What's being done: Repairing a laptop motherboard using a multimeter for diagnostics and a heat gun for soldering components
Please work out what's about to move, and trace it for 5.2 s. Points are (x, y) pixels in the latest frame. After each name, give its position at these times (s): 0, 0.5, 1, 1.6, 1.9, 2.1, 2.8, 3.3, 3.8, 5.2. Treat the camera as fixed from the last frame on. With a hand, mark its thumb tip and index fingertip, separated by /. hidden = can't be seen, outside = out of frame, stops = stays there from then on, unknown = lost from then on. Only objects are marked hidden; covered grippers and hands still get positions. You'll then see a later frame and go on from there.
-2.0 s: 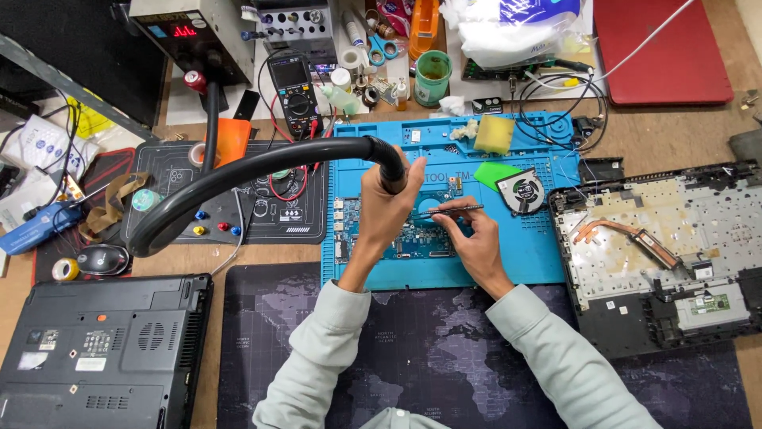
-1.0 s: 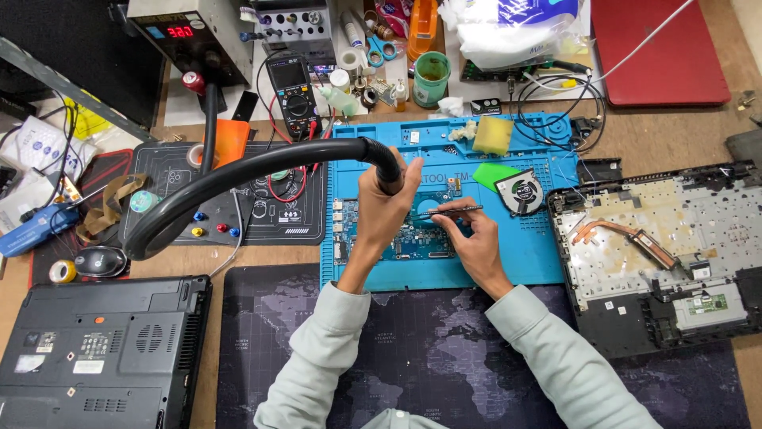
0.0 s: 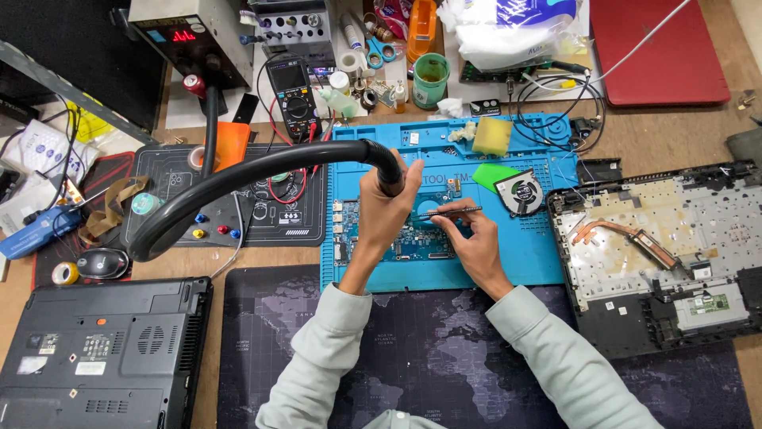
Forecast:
black hot air gun with hose: (389, 172) (389, 172) (386, 173) (318, 223) (300, 254) (285, 260) (294, 263) (329, 239) (353, 259) outside
metal tweezers: (455, 212) (454, 212) (455, 213) (468, 188) (447, 153) (440, 148) (476, 168) (475, 228) stops
left hand: (423, 159)/(408, 193) (421, 160)/(407, 193) (419, 160)/(403, 195) (353, 184)/(348, 216) (339, 206)/(337, 240) (328, 214)/(326, 248) (318, 217)/(322, 242) (317, 220)/(341, 217) (341, 278)/(323, 221) (1, 295)/outside
right hand: (432, 218)/(435, 212) (433, 216)/(435, 211) (432, 216)/(435, 211) (450, 190)/(454, 187) (434, 155)/(440, 152) (429, 150)/(433, 147) (467, 175)/(469, 161) (415, 285)/(411, 273) (360, 245)/(343, 235) (177, 348)/(167, 345)

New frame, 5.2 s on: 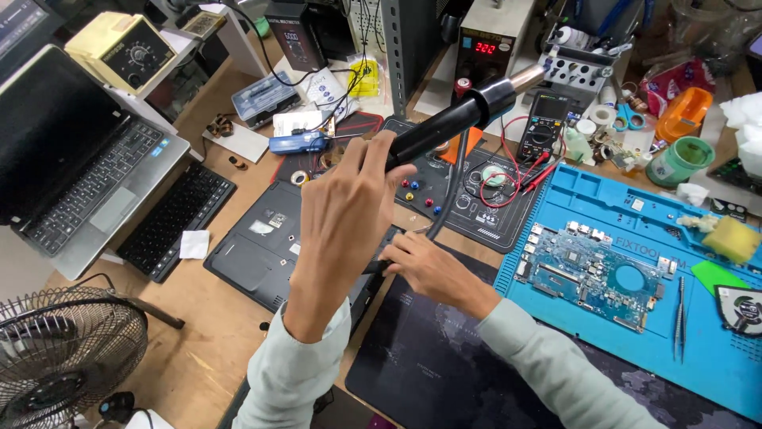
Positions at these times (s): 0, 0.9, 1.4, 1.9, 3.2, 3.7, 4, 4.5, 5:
black hot air gun with hose: (438, 129) (416, 84) (450, 29) (465, 24) (589, 39) stops
stained cotton wad: (697, 223) (697, 223) (697, 223) (697, 223) (683, 221) (683, 220) (688, 227) (605, 268) (597, 272)
left hand: (413, 167)/(388, 139) (402, 122)/(396, 129) (432, 71)/(423, 73) (442, 62)/(427, 62) (551, 219)/(555, 215) (548, 218)/(550, 214) stops
right hand: (388, 270)/(386, 263) (449, 276)/(455, 273) (445, 265)/(434, 238) (452, 255)/(441, 232) (693, 228)/(686, 218) (702, 224)/(696, 220) (711, 226)/(701, 222) (620, 271)/(618, 261) (608, 268)/(614, 266)

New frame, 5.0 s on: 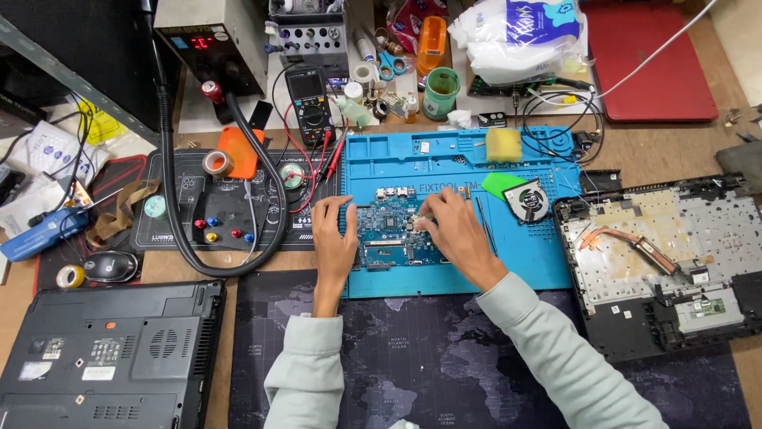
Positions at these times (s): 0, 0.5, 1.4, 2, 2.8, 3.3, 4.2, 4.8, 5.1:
left hand: (350, 206)/(353, 201) (349, 205)/(354, 201) (350, 210)/(355, 203) (349, 210)/(355, 204) (349, 209)/(356, 204) (335, 216)/(355, 203) (342, 214)/(356, 205) stops
right hand: (419, 221)/(423, 216) (419, 221)/(419, 225) (419, 222)/(417, 225) (420, 218)/(421, 220) (412, 220)/(411, 222) (424, 209)/(422, 212) (421, 229)/(422, 233) stops

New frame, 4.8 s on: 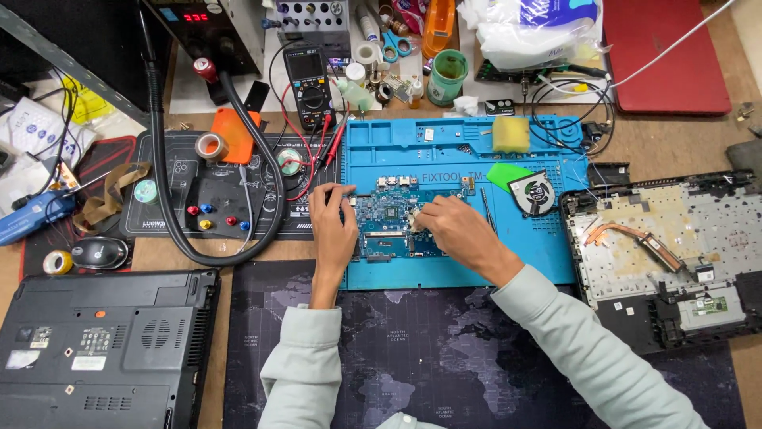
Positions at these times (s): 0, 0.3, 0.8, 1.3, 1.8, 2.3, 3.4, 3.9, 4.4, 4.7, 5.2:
metal tweezers: (488, 212) (488, 212) (488, 212) (488, 212) (488, 212) (488, 212) (488, 212) (490, 220) (491, 228) (487, 235) (516, 200)
stained cotton wad: (417, 220) (416, 220) (423, 209) (419, 210) (419, 210) (486, 193) (495, 158) stops
right hand: (426, 220)/(421, 226) (423, 220)/(421, 227) (428, 206)/(426, 212) (424, 212)/(421, 215) (424, 215)/(422, 218) (491, 201)/(491, 199) (489, 226)/(491, 202) (490, 230)/(486, 213) (487, 232)/(485, 220) (485, 220)/(474, 210) (496, 206)/(496, 188)

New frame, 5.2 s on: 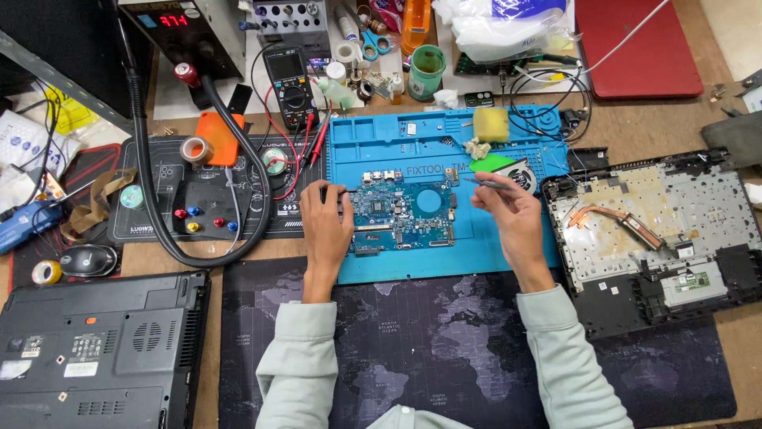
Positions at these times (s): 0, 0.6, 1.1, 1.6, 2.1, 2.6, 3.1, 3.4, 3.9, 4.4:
metal tweezers: (498, 186) (377, 131) (289, 6) (282, 3) hidden hidden hidden hidden hidden hidden
red multimeter probe: (319, 141) (319, 141) (319, 141) (319, 141) (319, 141) (319, 141) (320, 135) (319, 135) (313, 139) (320, 120)
black multimeter probe: (312, 145) (314, 170) (316, 164) (317, 166) (318, 165) (318, 167) (314, 171) (307, 168) (299, 171) (297, 167)
left hand: (341, 195)/(344, 194) (314, 164)/(321, 165) (311, 153)/(317, 151) (311, 152)/(316, 151) (310, 151)/(316, 150) (310, 152)/(317, 152) (307, 159)/(309, 147) (300, 163)/(305, 148) (295, 165)/(296, 149) (293, 163)/(296, 147)
right hand: (479, 193)/(479, 176) (387, 133)/(395, 122) (312, 25)/(311, 15) (309, 22)/(304, 10) (300, 20)/(293, 11) (303, 43)/(301, 36) (310, 144)/(313, 130) (310, 147)/(314, 129) (314, 149)/(320, 119) (313, 123)/(308, 117)

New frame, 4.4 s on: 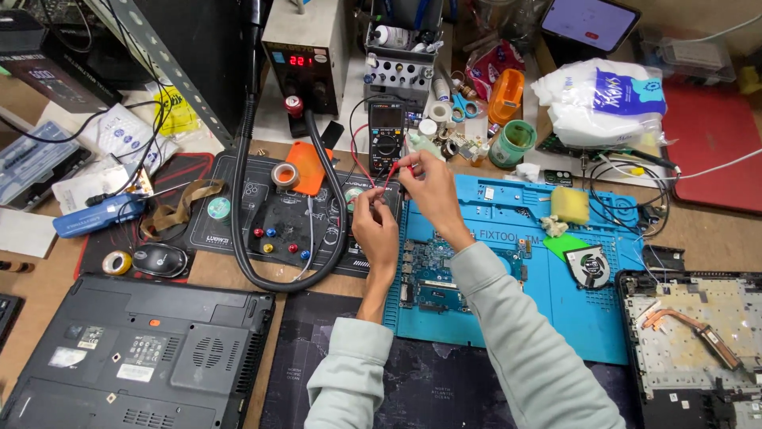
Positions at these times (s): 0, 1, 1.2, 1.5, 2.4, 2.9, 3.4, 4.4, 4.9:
red multimeter probe: (405, 168) (375, 182) (395, 199) (423, 253) (473, 354) (391, 329) (439, 257) (442, 263) (444, 263)
black multimeter probe: (376, 209) (372, 203) (383, 205) (420, 275) (481, 370) (567, 314) (551, 264) (520, 269) (519, 267)
left hand: (378, 206)/(385, 192) (370, 204)/(388, 203) (378, 208)/(392, 224) (409, 259)/(424, 275) (457, 344)/(456, 340) (399, 329)/(389, 296) (441, 262)/(444, 252) (465, 269)/(463, 261) (466, 268)/(464, 260)
right hand: (405, 172)/(401, 165) (383, 188)/(373, 190) (401, 212)/(392, 214) (429, 270)/(422, 270) (489, 387)/(483, 360) (576, 327)/(572, 351) (554, 271)/(535, 267) (501, 267)/(501, 270) (501, 266)/(500, 269)

